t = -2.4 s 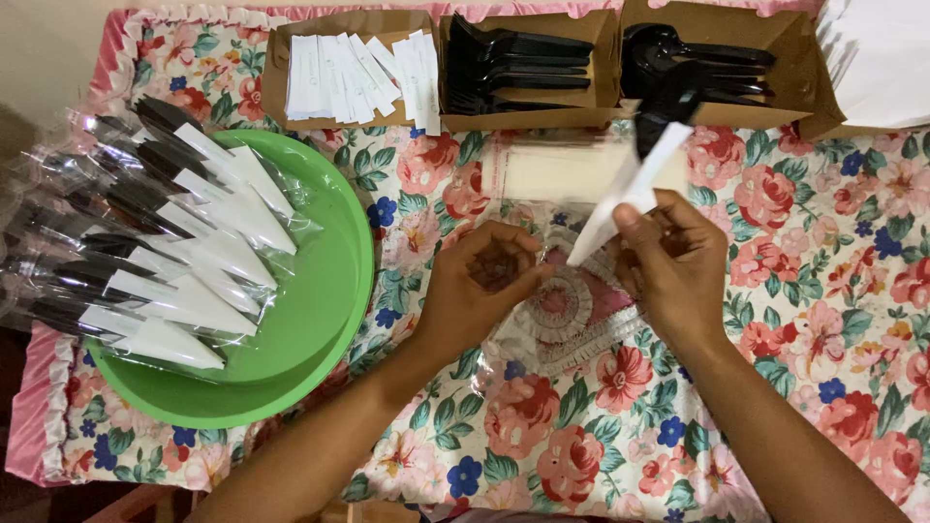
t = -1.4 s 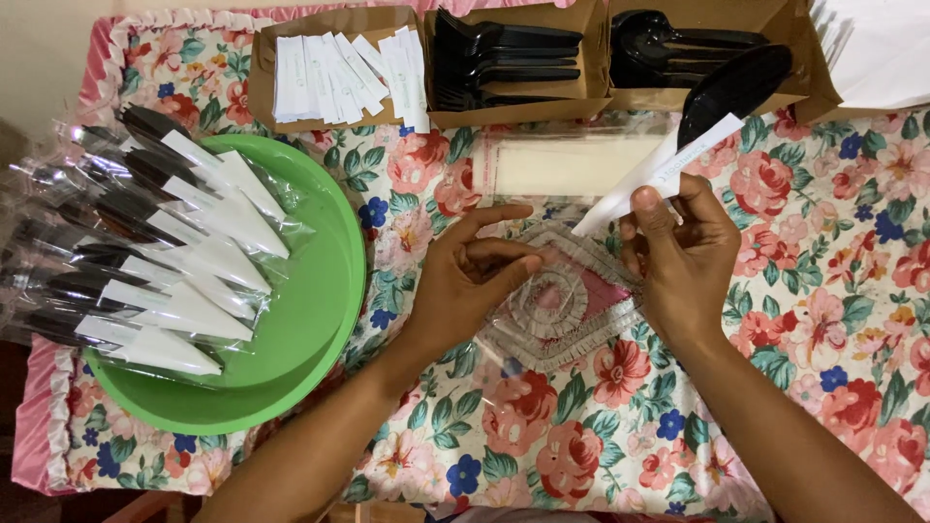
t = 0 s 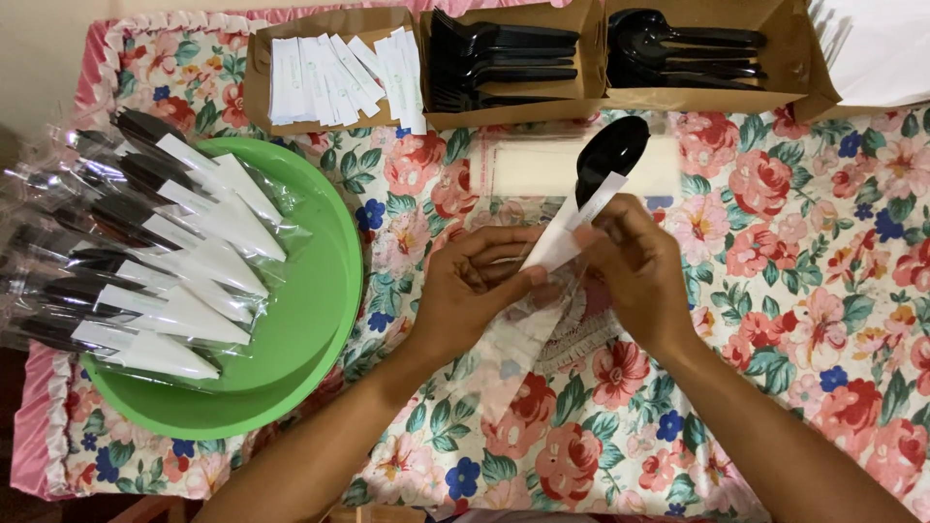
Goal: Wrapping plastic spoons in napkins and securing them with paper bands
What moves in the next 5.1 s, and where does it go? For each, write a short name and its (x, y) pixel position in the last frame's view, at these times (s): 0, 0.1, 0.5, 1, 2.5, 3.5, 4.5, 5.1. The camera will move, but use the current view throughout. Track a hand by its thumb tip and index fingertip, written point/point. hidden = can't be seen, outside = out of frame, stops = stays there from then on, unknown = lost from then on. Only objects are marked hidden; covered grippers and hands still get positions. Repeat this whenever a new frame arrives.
napkin-wrapped black cutlery set: (577, 215) (578, 221) (586, 246) (556, 278) (526, 299) (535, 242) (546, 184) (196, 253)
clear plastic sleeve: (526, 320) (531, 318) (536, 314) (537, 310) (529, 292) (535, 235) (545, 184) (189, 249)
left hand: (542, 273)/(534, 229) (546, 277)/(538, 234) (553, 289)/(550, 246) (551, 287)/(545, 236) (522, 262)/(521, 190) (503, 245)/(486, 176) (443, 224)/(455, 245) (447, 216)/(435, 198)
right hand: (578, 233)/(578, 221) (624, 207)/(610, 190) (651, 194)/(649, 154) (597, 216)/(578, 197) (583, 244)/(559, 223) (559, 261)/(560, 237) (537, 249)/(555, 195) (195, 301)/(179, 252)

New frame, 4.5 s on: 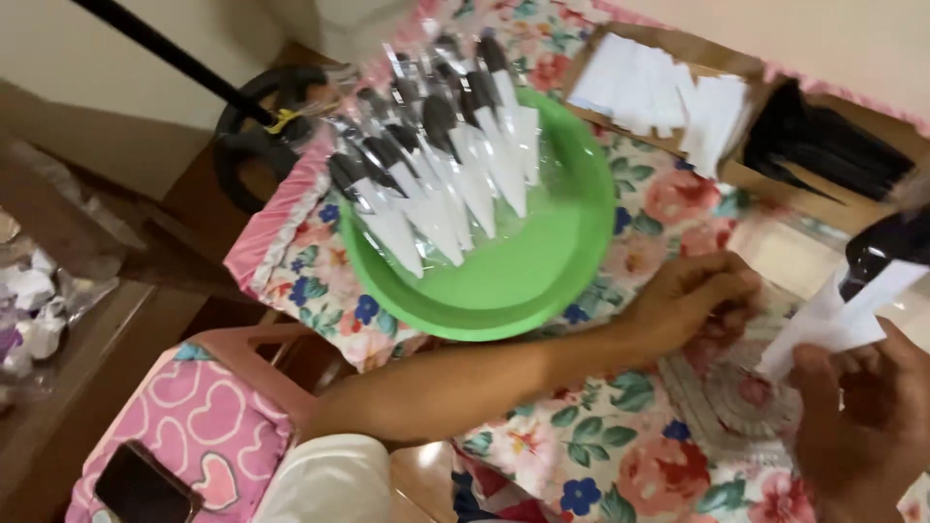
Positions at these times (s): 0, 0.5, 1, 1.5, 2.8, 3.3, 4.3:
napkin-wrapped black cutlery set: (846, 298) (487, 167) (468, 162) stops
clear plastic sleeve: (846, 298) (483, 160) (465, 156) stops
left hand: (753, 277)/(748, 301) (690, 261)/(689, 239) (579, 245)/(583, 235) (559, 257)/(567, 251) outside/(926, 371) outside/(916, 388) outside/(915, 398)
right hand: (806, 351)/(870, 317) (501, 210)/(507, 163) (474, 235)/(475, 209) (490, 239)/(478, 215) outside/(910, 375) outside/(917, 395) outside/(911, 398)

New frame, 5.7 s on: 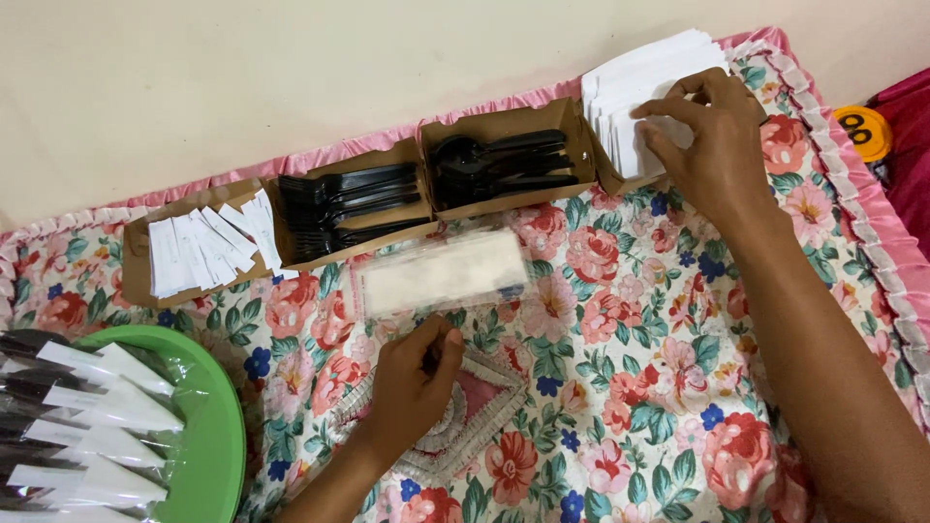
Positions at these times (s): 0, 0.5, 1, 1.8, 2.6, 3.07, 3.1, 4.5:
white paper napkin: (676, 128) (665, 118) (651, 113) (414, 317) (427, 315) (456, 314) (455, 314) (446, 283)
left hand: (459, 335)/(452, 361) (453, 335)/(453, 357) (452, 334)/(454, 354) (418, 324)/(406, 329) (399, 312)/(405, 320) (381, 310)/(377, 288) (383, 312)/(373, 285) (377, 301)/(363, 295)
right hand: (644, 126)/(637, 105) (637, 140)/(634, 115) (652, 87)/(664, 79) (459, 296)/(464, 273) (475, 292)/(470, 287) (493, 290)/(479, 292) (492, 293)/(480, 295) (542, 265)/(527, 268)

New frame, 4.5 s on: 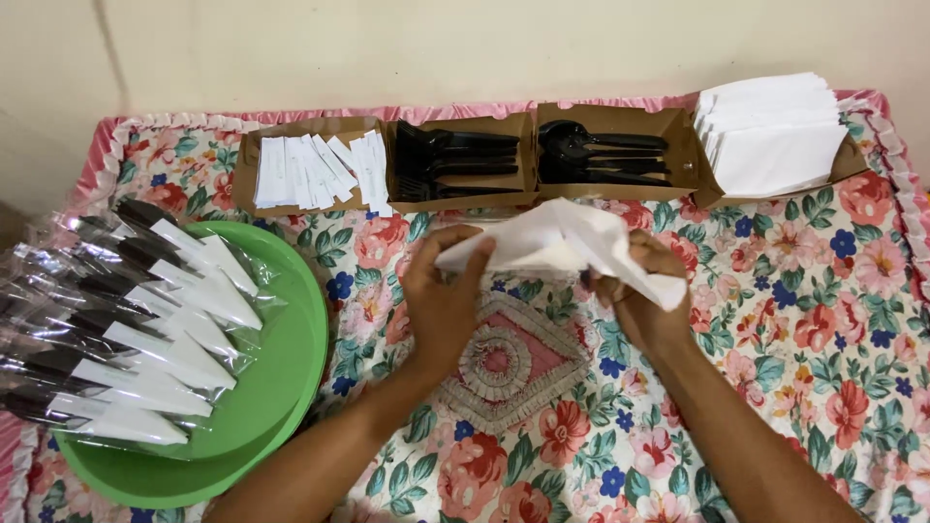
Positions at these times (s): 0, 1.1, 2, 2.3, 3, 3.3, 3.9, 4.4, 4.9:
white paper napkin: (559, 244) (565, 265) (588, 236) (565, 276) (543, 250) (531, 301) (527, 307) (530, 285) (533, 248)
left hand: (493, 246)/(480, 238) (548, 307)/(534, 305) (498, 261)/(496, 243) (489, 266)/(491, 232) (488, 250)/(482, 237) (478, 246)/(480, 237) (466, 238)/(493, 216) (476, 242)/(479, 239) (466, 235)/(467, 223)
right hand: (637, 254)/(621, 253) (590, 257)/(581, 251) (582, 270)/(597, 298) (617, 244)/(610, 249) (584, 259)/(586, 247) (590, 270)/(600, 266) (600, 260)/(595, 223) (582, 261)/(582, 231) (592, 258)/(585, 259)

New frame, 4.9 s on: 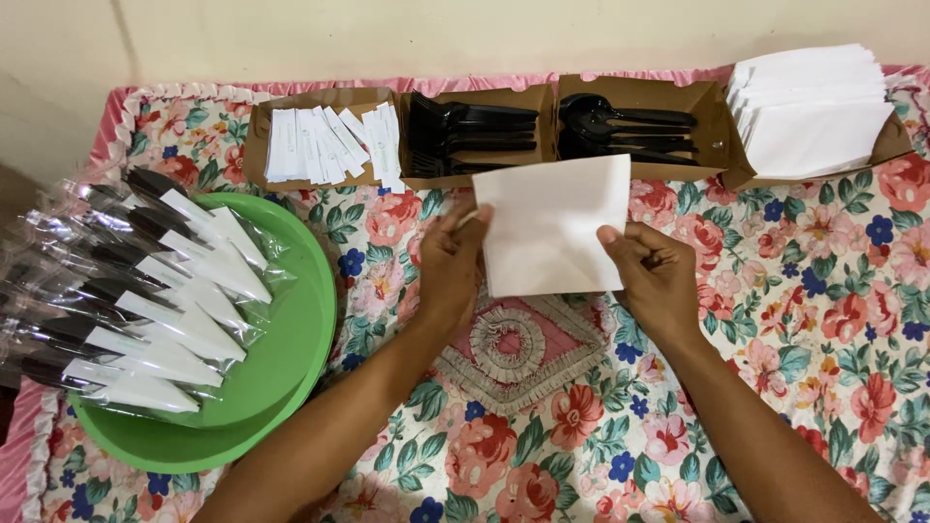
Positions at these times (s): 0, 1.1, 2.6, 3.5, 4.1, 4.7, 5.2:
white paper napkin: (551, 227) (545, 219) (529, 296) (521, 275) (524, 273) (528, 279) (531, 297)
left hand: (481, 211)/(482, 199) (465, 214)/(478, 209) (498, 335)/(508, 315) (480, 284)/(480, 256) (509, 329)/(511, 312) (480, 317)/(492, 295) (497, 332)/(498, 328)
right hand: (612, 238)/(604, 239) (597, 246)/(595, 250) (556, 365)/(555, 315) (566, 293)/(557, 254) (536, 331)/(531, 317) (548, 322)/(553, 311) (557, 346)/(567, 326)

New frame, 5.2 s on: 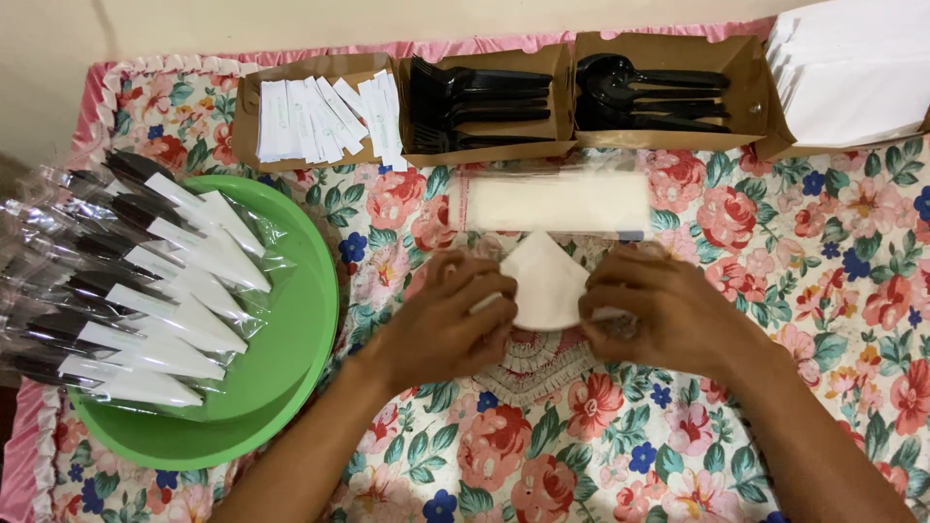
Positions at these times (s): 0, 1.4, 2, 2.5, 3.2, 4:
white paper napkin: (545, 283) (537, 308) (537, 308) (519, 322) (511, 325) (529, 320)
black plastic spoon: hidden (642, 86) (565, 207) (539, 257) (529, 266) (525, 268)
left hand: (510, 322)/(510, 318) (484, 262)/(487, 251) (487, 263)/(488, 253) (508, 308)/(507, 281) (505, 306)/(516, 278) (481, 271)/(492, 253)
right hand: (574, 336)/(585, 315) (675, 88)/(673, 67) (570, 238)/(573, 213) (538, 284)/(543, 262) (527, 286)/(533, 264) (497, 136)/(501, 131)

